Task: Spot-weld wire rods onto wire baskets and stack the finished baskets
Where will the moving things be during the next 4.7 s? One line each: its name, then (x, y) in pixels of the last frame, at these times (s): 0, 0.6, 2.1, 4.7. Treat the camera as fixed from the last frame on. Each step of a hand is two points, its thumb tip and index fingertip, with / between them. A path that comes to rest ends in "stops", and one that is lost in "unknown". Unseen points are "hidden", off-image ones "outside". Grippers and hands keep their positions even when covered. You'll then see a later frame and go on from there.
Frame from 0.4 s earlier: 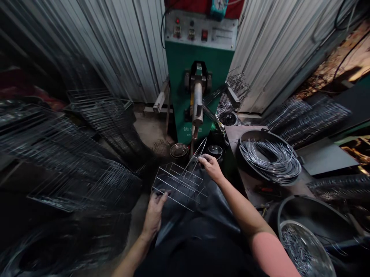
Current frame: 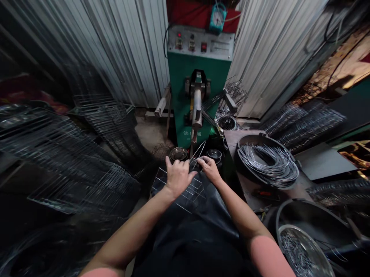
wire basket with arched handle: (178, 185) (178, 174) (178, 162) hidden
left hand: (195, 170)/(191, 162) (196, 158)/(193, 157) (194, 147)/(189, 147) (101, 237)/(100, 223)
right hand: (197, 157)/(198, 164) (198, 149)/(198, 156) (194, 171)/(194, 178) (192, 186)/(192, 180)

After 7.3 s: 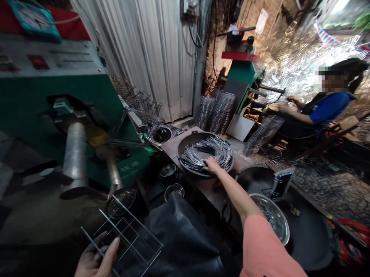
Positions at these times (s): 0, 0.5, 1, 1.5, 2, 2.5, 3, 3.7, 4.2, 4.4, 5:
rectangular wire basket: (124, 237) (126, 242) (119, 244) (85, 261) (84, 239) (85, 232) (93, 223) (94, 222) (93, 222) stops
pair of curved wire rods: hidden hidden (198, 149) (218, 128) (169, 164) (134, 187) (131, 190) (131, 189) (132, 195) (131, 189) (130, 185)
left hand: (121, 239)/(109, 234) (119, 239)/(109, 234) (112, 242)/(105, 236) (74, 260)/(66, 255) (74, 236)/(68, 227) (73, 231)/(73, 220) (83, 222)/(82, 212) (85, 219)/(84, 209) (84, 218)/(83, 208) (85, 218)/(84, 208) (84, 214)/(85, 204)
right hand: (203, 168)/(205, 162) (194, 163)/(196, 162) (202, 156)/(202, 155) (224, 123)/(224, 120) (181, 161)/(180, 160) (149, 183)/(148, 183) (138, 188)/(139, 188) (139, 186)/(144, 187) (139, 190)/(139, 189) (140, 184)/(139, 185) (138, 180)/(139, 180)

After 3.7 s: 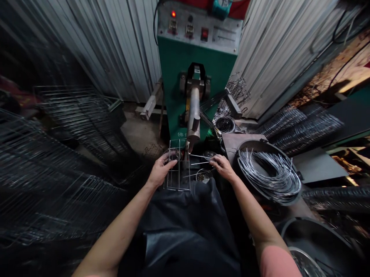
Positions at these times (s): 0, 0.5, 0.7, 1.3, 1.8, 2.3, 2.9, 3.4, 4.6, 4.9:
rectangular wire basket: (179, 165) (179, 165) (179, 165) (178, 163) (177, 163) (176, 164) (176, 165) (175, 165) (181, 159) (180, 157)
pair of curved wire rods: (202, 159) (200, 164) (202, 159) (202, 156) (202, 154) (202, 154) (202, 153) (202, 154) (199, 152) (199, 151)
left hand: (178, 160)/(176, 153) (178, 159)/(176, 152) (179, 159)/(177, 152) (179, 157)/(177, 150) (179, 156)/(177, 149) (179, 155)/(178, 148) (179, 155)/(178, 149) (178, 155)/(178, 149) (179, 153)/(176, 147) (178, 152)/(175, 145)
right hand: (209, 161)/(210, 164) (208, 164)/(206, 163) (210, 161)/(207, 160) (210, 156)/(208, 157) (209, 154)/(207, 155) (209, 153)/(207, 155) (209, 153)/(207, 155) (212, 154)/(210, 155) (202, 155)/(202, 156) (202, 154)/(202, 155)

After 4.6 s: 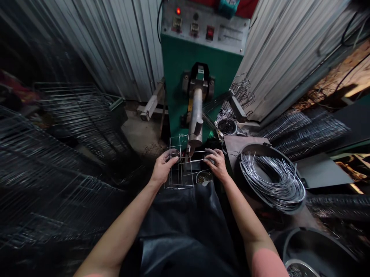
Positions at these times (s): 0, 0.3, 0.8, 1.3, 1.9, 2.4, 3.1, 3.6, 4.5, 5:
rectangular wire basket: (181, 162) (180, 161) (179, 161) (177, 162) (145, 203) (173, 236) (171, 204) (173, 206) (181, 176) (183, 169)
pair of curved wire rods: (201, 155) (200, 154) (201, 155) (201, 155) (198, 142) (225, 166) (210, 189) (205, 188) (201, 166) (201, 162)
left hand: (179, 157)/(176, 149) (179, 155)/(176, 148) (179, 152)/(176, 146) (179, 151)/(177, 146) (119, 196)/(126, 188) (158, 213)/(171, 213) (174, 211)/(161, 192) (171, 211)/(157, 191) (178, 171)/(175, 157) (180, 165)/(176, 152)
right hand: (204, 159)/(203, 160) (203, 157)/(203, 158) (203, 154)/(203, 156) (203, 154)/(203, 156) (240, 193)/(245, 177) (221, 261)/(213, 254) (195, 210)/(192, 216) (209, 193)/(207, 189) (201, 161)/(196, 160) (201, 156)/(198, 157)

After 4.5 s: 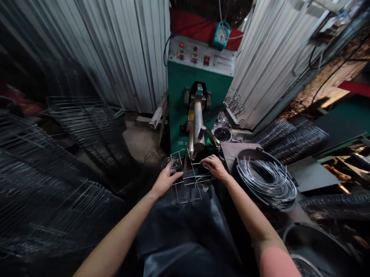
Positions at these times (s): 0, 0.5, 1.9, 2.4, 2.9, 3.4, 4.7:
rectangular wire basket: (185, 177) (186, 171) (187, 174) (185, 172) (186, 174) (184, 168) (185, 165)
pair of curved wire rods: (202, 167) (203, 164) (205, 164) (204, 163) (205, 163) (203, 157) (203, 158)
left hand: (183, 172)/(179, 160) (184, 167)/(180, 156) (184, 164)/(180, 155) (185, 165)/(180, 156) (187, 166)/(181, 163) (183, 164)/(176, 161) (184, 158)/(178, 157)
right hand: (202, 163)/(198, 162) (203, 159)/(199, 160) (203, 158)/(199, 158) (205, 160)/(202, 158) (204, 166)/(208, 168) (199, 161)/(205, 162) (199, 157)/(204, 157)

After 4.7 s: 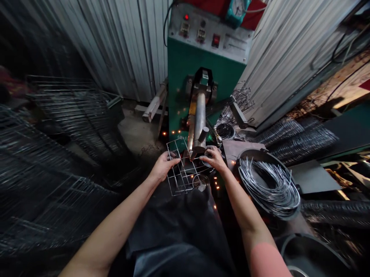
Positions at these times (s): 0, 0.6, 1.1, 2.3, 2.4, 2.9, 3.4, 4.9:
rectangular wire basket: (183, 166) (182, 168) (165, 200) (164, 271) (168, 272) (165, 265) (168, 259) outside
pair of curved wire rods: (203, 159) (203, 161) (214, 163) (193, 174) (191, 176) (195, 196) (204, 196) (196, 176)
left hand: (181, 160)/(175, 157) (182, 160)/(175, 157) (145, 191)/(146, 186) (181, 180)/(181, 173) (177, 183)/(176, 175) (147, 274)/(134, 271) outside (182, 190)/(190, 175)
right hand: (199, 157)/(205, 158) (198, 157)/(204, 158) (223, 179)/(222, 163) unknown

